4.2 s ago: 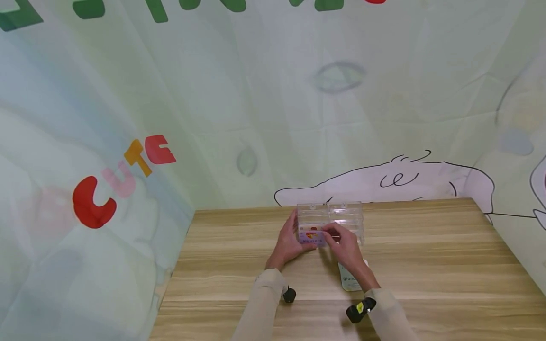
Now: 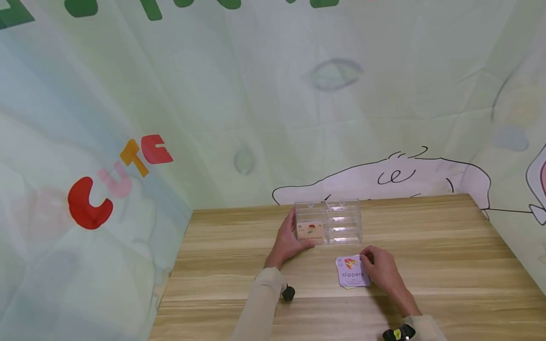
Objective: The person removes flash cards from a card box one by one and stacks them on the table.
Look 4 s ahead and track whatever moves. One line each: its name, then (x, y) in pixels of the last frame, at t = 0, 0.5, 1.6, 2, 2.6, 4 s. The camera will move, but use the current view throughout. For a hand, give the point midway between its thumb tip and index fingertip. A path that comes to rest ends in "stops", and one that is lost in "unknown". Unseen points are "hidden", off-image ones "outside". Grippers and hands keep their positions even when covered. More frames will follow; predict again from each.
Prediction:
right hand: (349, 255) (349, 256) (345, 246) (334, 238) (318, 232) (310, 229)

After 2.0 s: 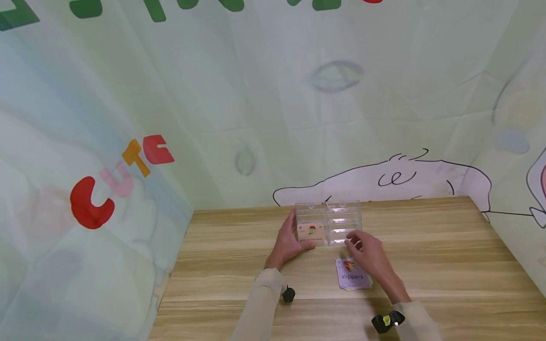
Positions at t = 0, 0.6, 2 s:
right hand: (335, 239) (318, 233) (311, 230)

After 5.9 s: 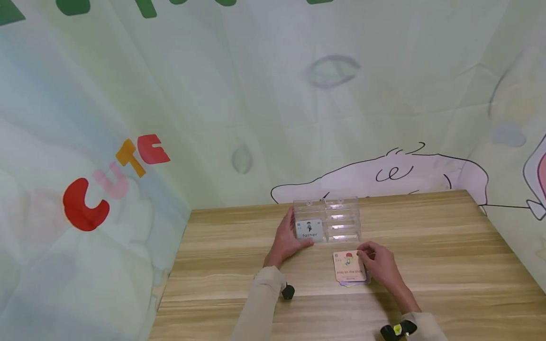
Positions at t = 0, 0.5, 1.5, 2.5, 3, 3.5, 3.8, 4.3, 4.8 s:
right hand: (347, 250) (348, 251) (349, 252) (350, 244) (340, 235) (323, 230) (315, 226) (310, 224) (310, 226)

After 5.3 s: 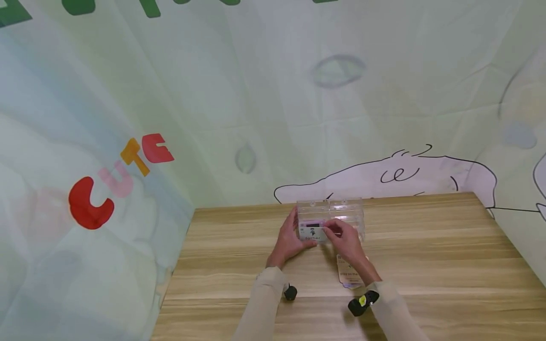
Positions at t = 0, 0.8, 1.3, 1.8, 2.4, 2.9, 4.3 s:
pale blue father flash card: (312, 233) (316, 228) (328, 231) (341, 240) (350, 254) (352, 265) (353, 268)
right hand: (312, 226) (318, 220) (329, 219) (341, 226) (350, 239) (351, 248) (351, 253)

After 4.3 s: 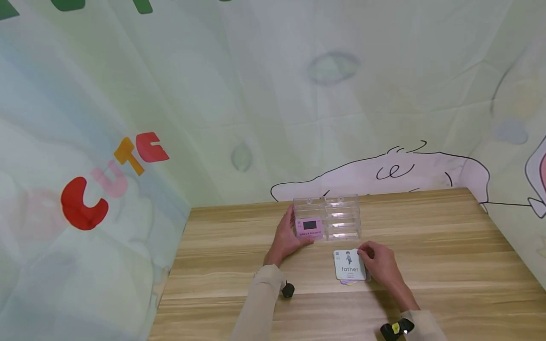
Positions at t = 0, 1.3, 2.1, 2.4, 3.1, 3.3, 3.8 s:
right hand: (347, 250) (349, 244) (329, 228) (320, 224) (310, 223) stops

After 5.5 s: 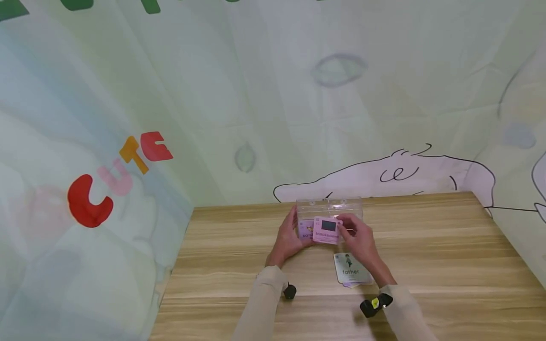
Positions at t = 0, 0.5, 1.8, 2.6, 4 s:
pink blackboard flash card: hidden (341, 233) (351, 262) (352, 266) (352, 268)

